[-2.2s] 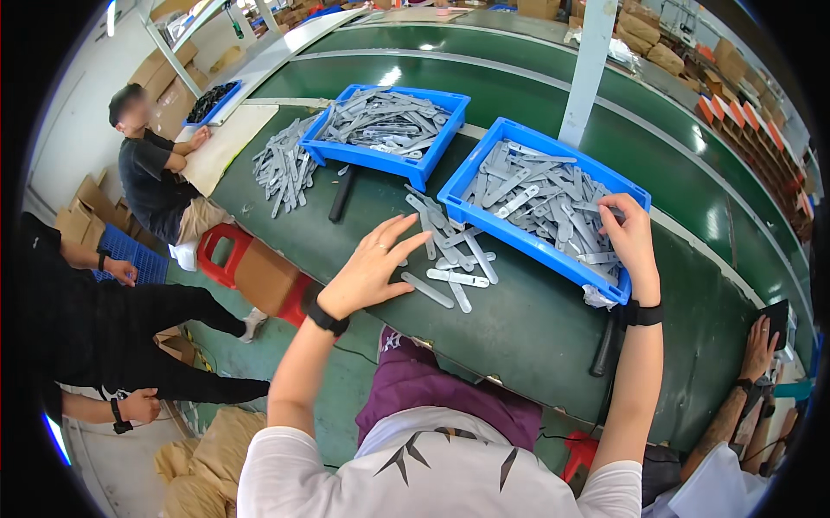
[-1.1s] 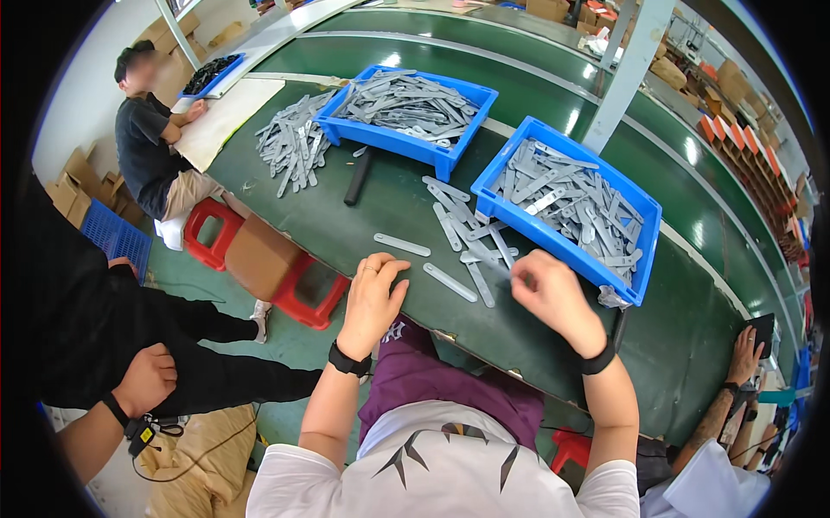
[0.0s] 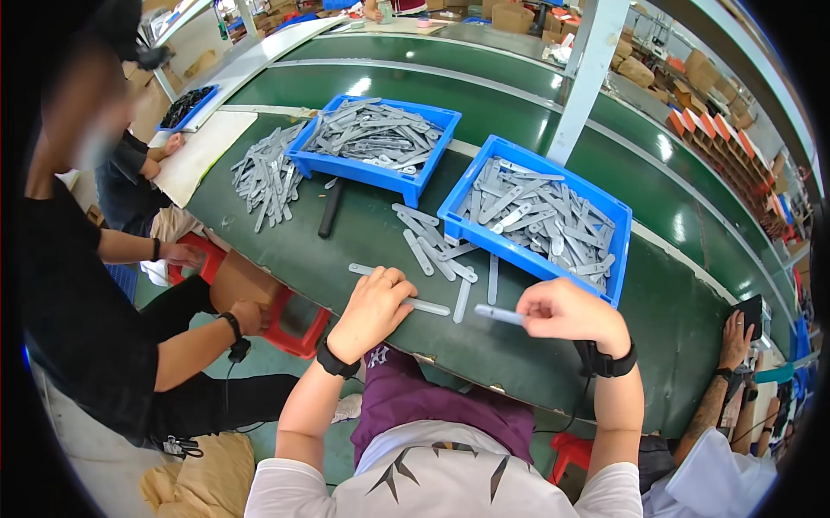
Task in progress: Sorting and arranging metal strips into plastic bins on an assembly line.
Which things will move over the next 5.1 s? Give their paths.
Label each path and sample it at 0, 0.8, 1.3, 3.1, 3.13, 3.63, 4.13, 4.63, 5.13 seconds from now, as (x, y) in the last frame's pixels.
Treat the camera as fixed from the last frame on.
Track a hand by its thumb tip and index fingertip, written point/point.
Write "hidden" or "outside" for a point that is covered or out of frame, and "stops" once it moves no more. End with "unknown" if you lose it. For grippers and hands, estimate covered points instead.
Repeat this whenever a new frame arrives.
bunch of gray metal strips: (438, 253) (431, 277) (418, 279) (410, 288) (411, 288) (407, 282) (408, 279) (428, 260) (430, 255)
left hand: (410, 308)/(413, 296) (411, 293)/(427, 277) (392, 294)/(394, 277) (371, 290)/(386, 261) (373, 289)/(388, 260) (382, 254)/(389, 247) (429, 301)/(383, 266) (421, 280)/(392, 249) (448, 293)/(410, 261)
right hand: (531, 323)/(529, 318) (456, 318)/(455, 299) (433, 304)/(432, 280) (435, 260)/(436, 250) (440, 264)/(441, 254) (458, 301)/(459, 272) (447, 293)/(452, 262) (439, 295)/(442, 269) (469, 281)/(468, 260)

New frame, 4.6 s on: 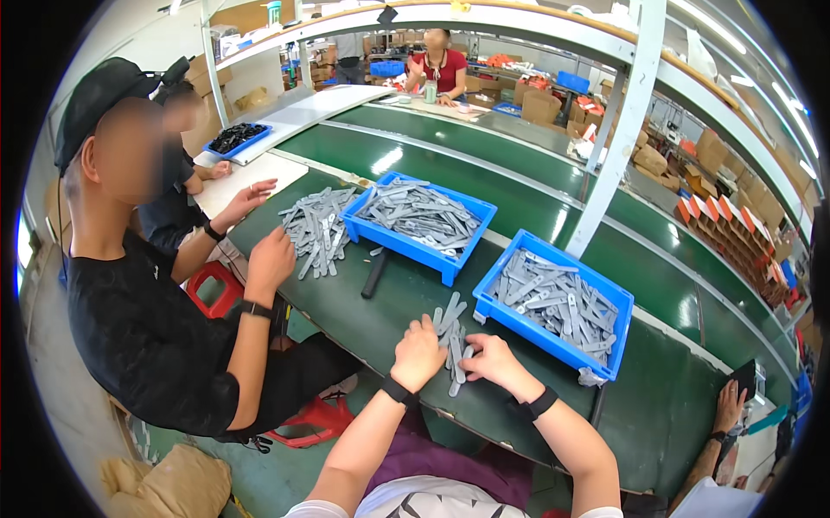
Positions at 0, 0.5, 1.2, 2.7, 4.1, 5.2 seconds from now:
bunch of gray metal strips: (453, 334) (455, 330) (453, 329) (431, 310) (439, 290) hidden
left hand: (445, 350)/(424, 320) (468, 364)/(437, 333) (441, 351)/(431, 333) (403, 280)/(404, 270) (432, 309)/(435, 282) (311, 194)/(317, 172)
right hand: (462, 364)/(465, 343) (490, 354)/(490, 337) (511, 352)/(504, 347) (477, 342)/(477, 339) (511, 364)/(502, 357) (532, 358)/(526, 354)

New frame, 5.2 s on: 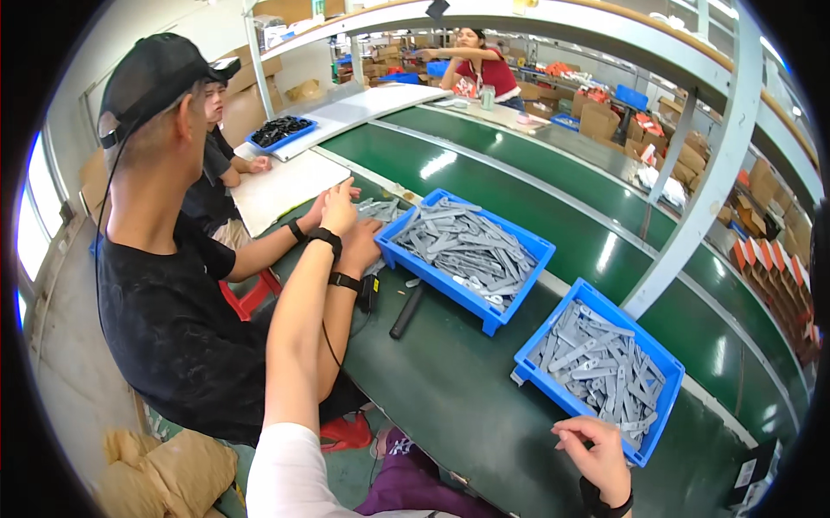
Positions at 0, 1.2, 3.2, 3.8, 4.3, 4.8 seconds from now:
handful of gray metal strips: hidden (485, 252) (564, 478) (562, 470) stops
left hand: (350, 204)/(357, 181) (467, 255)/(494, 237) (513, 460)/(553, 430) (475, 445)/(482, 425) (493, 440)/(500, 428) (482, 423)/(479, 423)
right hand: (565, 434)/(560, 429) (595, 440)/(592, 433) (575, 454)/(576, 441) (551, 456)/(555, 447) (558, 458)/(564, 448) (562, 450)/(563, 446)

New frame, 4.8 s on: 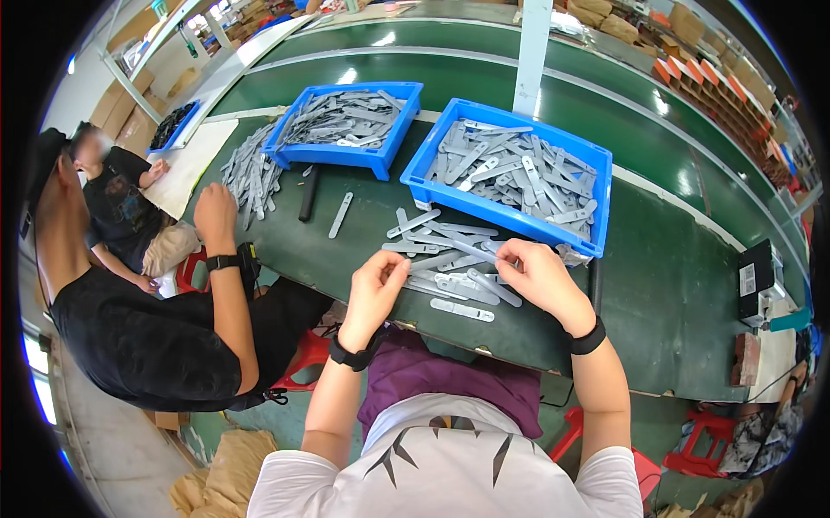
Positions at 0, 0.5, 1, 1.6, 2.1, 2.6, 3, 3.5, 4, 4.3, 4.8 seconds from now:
gray metal strip: (477, 253) (530, 192) hidden hidden hidden hidden hidden hidden hidden hidden hidden
gray metal strip: (421, 265) (405, 272) (379, 283) (369, 276) (407, 290) (461, 299) (456, 299) (454, 302) (455, 302) (422, 298) (436, 291)
gray metal strip: hidden (509, 258) (509, 258) (493, 251) (579, 169) hidden hidden hidden hidden hidden hidden
gray metal strip: hidden hidden hidden hidden hidden (474, 278) (463, 247) (464, 267) hidden hidden hidden
gray metal strip: hidden hidden hidden hidden hidden hidden hidden hidden hidden (451, 291) (587, 181)
left hand: (405, 263)/(404, 265) (372, 261)/(375, 265) (367, 270)/(365, 256) (384, 274)/(387, 273) (421, 293)/(422, 283) (439, 300)/(441, 282) (433, 305)/(431, 290) (425, 311)/(424, 296) (434, 317)/(435, 297) (423, 313)/(424, 293) (412, 300)/(415, 287)
right hand: (501, 266)/(502, 263) (549, 220)/(546, 206) (557, 218)/(563, 202) (511, 272)/(507, 263) (537, 239)/(538, 218) (497, 286)/(499, 279) (494, 266)/(486, 252) (493, 273)/(493, 264) (476, 278)/(474, 262) (460, 300)/(460, 285) (575, 203)/(576, 185)

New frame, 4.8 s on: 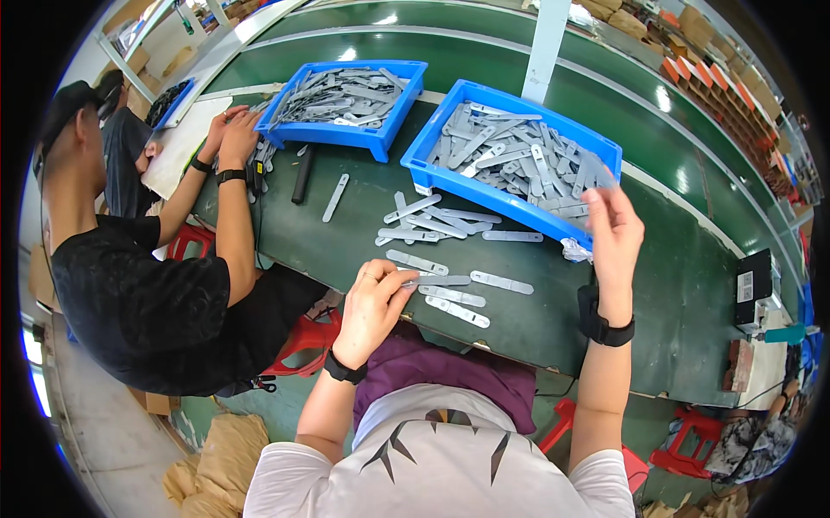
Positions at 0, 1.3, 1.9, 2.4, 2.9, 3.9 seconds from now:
handful of gray metal strips: (431, 221) (431, 221) (431, 221) (431, 221) (431, 221) (442, 236)
left hand: (409, 290)/(413, 276) (421, 298)/(425, 281) (394, 257)/(398, 235) (375, 244)/(374, 235) (393, 219)/(391, 211) (430, 251)/(431, 242)
right hand: (585, 198)/(587, 179) (445, 277)/(452, 271) (469, 250)/(469, 227) (453, 251)/(457, 245) (462, 229)/(456, 199) (469, 249)/(471, 238)

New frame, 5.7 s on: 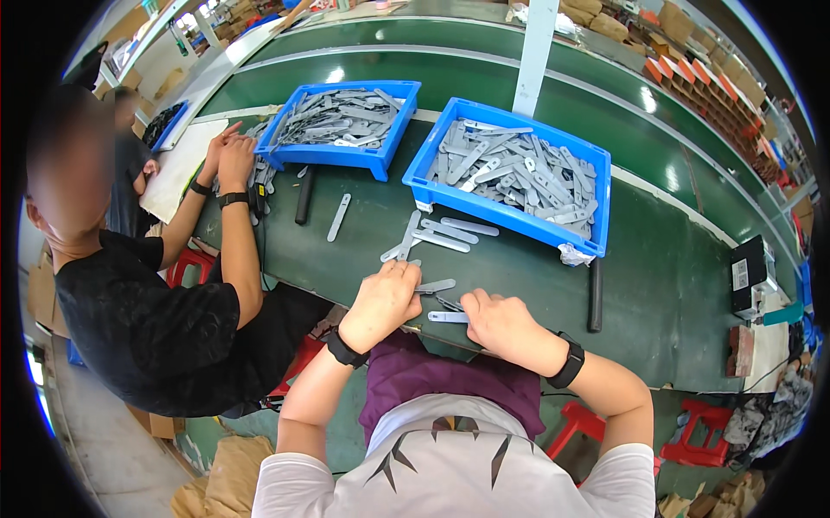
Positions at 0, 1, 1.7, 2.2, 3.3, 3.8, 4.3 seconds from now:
handful of gray metal strips: (438, 295) (403, 227) hidden hidden (429, 253) (436, 260) (437, 252)
left hand: (413, 293)/(413, 281) (404, 245)/(396, 229) (375, 231)/(378, 208) (392, 261)/(372, 249) (406, 255)/(404, 244) (449, 276)/(408, 241) (425, 273)/(410, 246)
right hand: (473, 323)/(475, 307) (425, 245)/(433, 228) (417, 243)/(422, 212) (421, 247)/(428, 222) (449, 259)/(455, 257) (456, 273)/(441, 273) (449, 288)/(459, 284)

